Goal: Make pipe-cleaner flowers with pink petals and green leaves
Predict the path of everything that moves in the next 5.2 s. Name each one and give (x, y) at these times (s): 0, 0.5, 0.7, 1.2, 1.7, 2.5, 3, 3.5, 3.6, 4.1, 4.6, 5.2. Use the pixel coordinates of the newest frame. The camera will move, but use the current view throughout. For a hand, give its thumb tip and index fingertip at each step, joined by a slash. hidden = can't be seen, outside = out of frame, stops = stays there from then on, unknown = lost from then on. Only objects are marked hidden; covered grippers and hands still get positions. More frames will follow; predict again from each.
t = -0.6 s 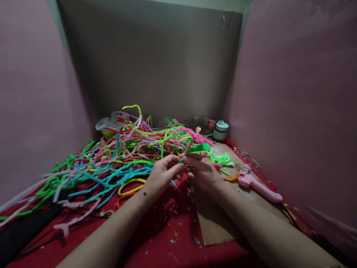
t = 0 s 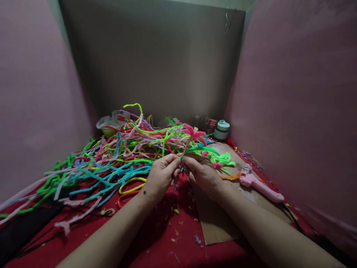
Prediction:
pink pipe-cleaner flower with green leaf: (189, 145) (191, 146) (191, 146) (181, 154) (180, 152) (182, 153) (183, 152) (188, 147) (189, 147) (192, 148) (196, 148) (190, 143)
left hand: (182, 159)/(180, 168) (185, 160)/(187, 167) (182, 157)/(179, 161) (186, 164)/(183, 164) (183, 163)/(183, 167) (184, 165)/(184, 170) (184, 164)/(182, 155) (181, 158)/(180, 154) (181, 159)/(181, 156) (181, 169)/(180, 167) (176, 168)/(180, 172) (184, 161)/(180, 165)
right hand: (185, 159)/(184, 164) (185, 160)/(179, 160) (183, 160)/(182, 163) (181, 171)/(178, 175) (180, 172)/(178, 178) (180, 181)/(177, 184) (180, 176)/(176, 182) (183, 164)/(179, 171) (184, 163)/(180, 170) (183, 162)/(187, 171) (183, 161)/(186, 174) (184, 161)/(178, 158)

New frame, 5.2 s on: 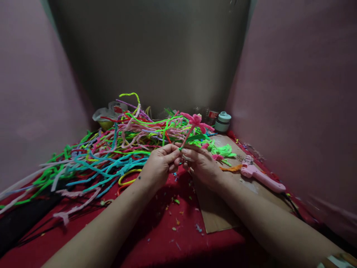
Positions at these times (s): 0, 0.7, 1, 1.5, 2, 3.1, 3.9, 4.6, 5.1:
left hand: (184, 151)/(180, 156) (180, 158)/(180, 158) (180, 154)/(177, 163) (182, 154)/(180, 160) (184, 155)/(184, 159) (184, 156)/(182, 161) (185, 155)/(182, 158) (186, 156)/(183, 159) (183, 159)/(183, 159)
right hand: (184, 152)/(177, 149) (184, 152)/(183, 151) (183, 152)/(179, 155) (184, 153)/(179, 149) (185, 152)/(183, 148) (184, 153)/(181, 152) (185, 153)/(178, 150) (183, 154)/(177, 152) (184, 151)/(184, 153)

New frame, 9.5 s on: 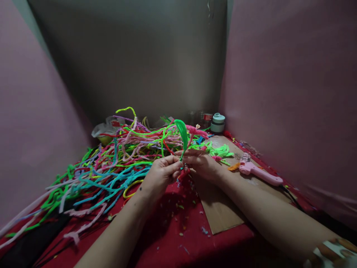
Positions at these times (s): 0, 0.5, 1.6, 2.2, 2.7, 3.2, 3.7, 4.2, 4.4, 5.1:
pink pipe-cleaner flower with green leaf: (187, 139) (187, 141) (187, 139) (189, 140) (187, 140) (197, 148) (201, 155) stops
scissors with red and yellow handles: (133, 188) (133, 188) (133, 188) (133, 188) (133, 188) (133, 188) (133, 188) (133, 188) (144, 194) (148, 212)
left hand: (184, 162)/(181, 168) (185, 163)/(183, 168) (184, 160)/(182, 169) (181, 162)/(180, 164) (182, 164)/(181, 170) (189, 168)/(191, 175) (197, 169)/(198, 178) (139, 195)/(139, 198) (138, 194)/(143, 192) (161, 213)/(150, 217)
right hand: (183, 161)/(177, 156) (184, 161)/(180, 157) (182, 159)/(179, 159) (181, 158)/(176, 159) (182, 162)/(182, 166) (199, 169)/(196, 174) (198, 168)/(197, 172) (200, 170)/(198, 173) stops

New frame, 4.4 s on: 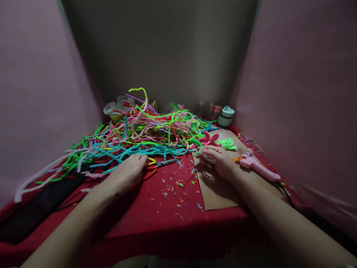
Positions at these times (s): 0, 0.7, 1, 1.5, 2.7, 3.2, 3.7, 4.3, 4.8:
pink pipe-cleaner flower with green leaf: (205, 144) (206, 144) (206, 144) (207, 143) (207, 109) (205, 119) (202, 122) stops
scissors with red and yellow handles: (151, 165) (159, 172) (173, 177) (173, 165) hidden (150, 164) stops
left hand: (142, 168)/(147, 168) (163, 184)/(153, 186) (176, 183)/(167, 185) (177, 157)/(173, 159) (194, 131)/(191, 139) (194, 143)/(192, 142) (190, 144)/(190, 147) (194, 143)/(191, 149) (192, 140)/(193, 147)
right hand: (203, 151)/(200, 157) (203, 154)/(201, 157) (201, 155)/(201, 158) (201, 151)/(204, 157) (195, 132)/(191, 130) (194, 139)/(193, 141) (192, 141)/(191, 145) (193, 140)/(192, 140) (194, 140)/(190, 137)

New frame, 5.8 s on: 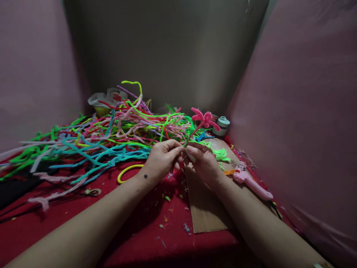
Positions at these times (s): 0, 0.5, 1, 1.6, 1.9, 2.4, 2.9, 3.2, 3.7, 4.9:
pink pipe-cleaner flower with green leaf: (199, 127) (199, 128) (199, 131) (200, 131) (202, 133) (206, 132) (208, 129) (204, 126) (200, 127) (204, 129)
left hand: (186, 149)/(185, 154) (186, 148)/(183, 155) (185, 149)/(184, 153) (188, 151)/(183, 154) (181, 153)/(180, 153) (184, 150)/(183, 154) (187, 149)/(185, 155) (187, 148)/(187, 161) (185, 152)/(184, 158) (187, 150)/(186, 156)

